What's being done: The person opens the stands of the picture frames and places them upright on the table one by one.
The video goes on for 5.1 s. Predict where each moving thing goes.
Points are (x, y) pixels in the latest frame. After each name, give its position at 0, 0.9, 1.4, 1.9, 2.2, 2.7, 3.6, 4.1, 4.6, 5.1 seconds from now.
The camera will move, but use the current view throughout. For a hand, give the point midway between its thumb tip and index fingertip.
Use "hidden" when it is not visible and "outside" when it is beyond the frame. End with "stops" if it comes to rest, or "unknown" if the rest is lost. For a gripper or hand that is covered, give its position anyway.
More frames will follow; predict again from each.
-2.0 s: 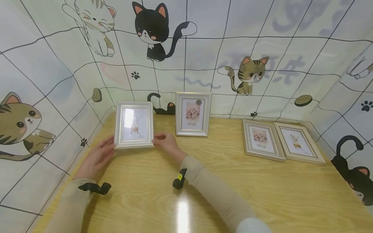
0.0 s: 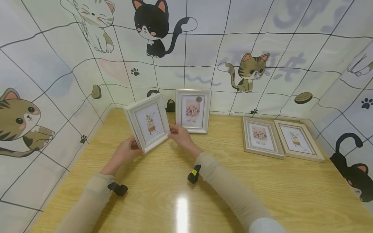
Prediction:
white picture frame with deer print: (150, 123) (151, 121) (152, 121) (154, 122) (154, 122) (153, 123) (161, 125) stops
left hand: (145, 145) (150, 145) (151, 146) (151, 148) (152, 148) (156, 145) (162, 136) (164, 135) (162, 134) (161, 133)
right hand: (171, 130) (147, 121) (140, 123) (142, 124) (144, 125) (149, 128) (163, 129) stops

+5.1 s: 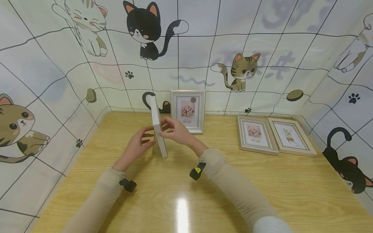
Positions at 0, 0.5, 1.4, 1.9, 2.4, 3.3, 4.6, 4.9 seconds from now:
left hand: (157, 134) (154, 133) (153, 133) (158, 138) (161, 145) (163, 152) (150, 153) (146, 153)

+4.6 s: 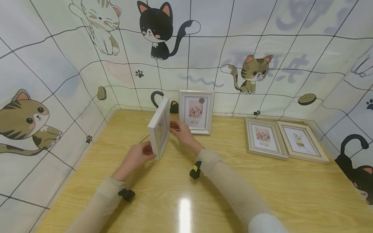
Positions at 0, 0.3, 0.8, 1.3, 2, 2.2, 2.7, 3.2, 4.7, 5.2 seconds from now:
white picture frame with deer print: (160, 128) (160, 129) (160, 121) (154, 113) stops
left hand: (157, 152) (153, 152) (144, 141) (139, 128) (140, 125) (139, 126) (139, 124) (143, 116) (209, 126) (223, 134)
right hand: (171, 125) (173, 126) (176, 124) (174, 120) (172, 123) (172, 124) (172, 125) (180, 123) (242, 126) (263, 132)

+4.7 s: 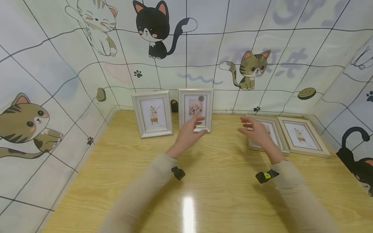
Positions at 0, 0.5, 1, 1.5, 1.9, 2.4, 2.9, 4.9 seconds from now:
left hand: (208, 124) (223, 131) (236, 140) (243, 143) stops
right hand: (242, 123) (263, 128) (278, 137) (282, 142) (282, 143) (282, 148) (282, 148) unknown

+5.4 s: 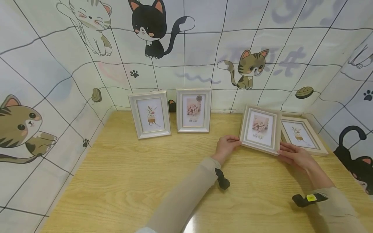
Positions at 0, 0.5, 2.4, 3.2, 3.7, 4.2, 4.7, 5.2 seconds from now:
wooden picture frame with pink flower print: (261, 129) (265, 125) (256, 129) (250, 125) (245, 123) (241, 121) stops
left hand: (243, 141) (241, 141) (234, 146) (236, 143) stops

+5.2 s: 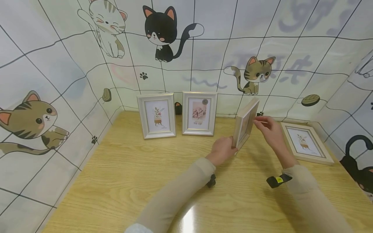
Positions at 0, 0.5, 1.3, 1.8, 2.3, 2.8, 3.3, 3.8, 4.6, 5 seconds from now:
left hand: (239, 146) (238, 147) (239, 144) (235, 142) (240, 142) (241, 144) (238, 143) (232, 138) stops
right hand: (257, 120) (249, 123) (246, 126) (248, 128) (249, 130) stops

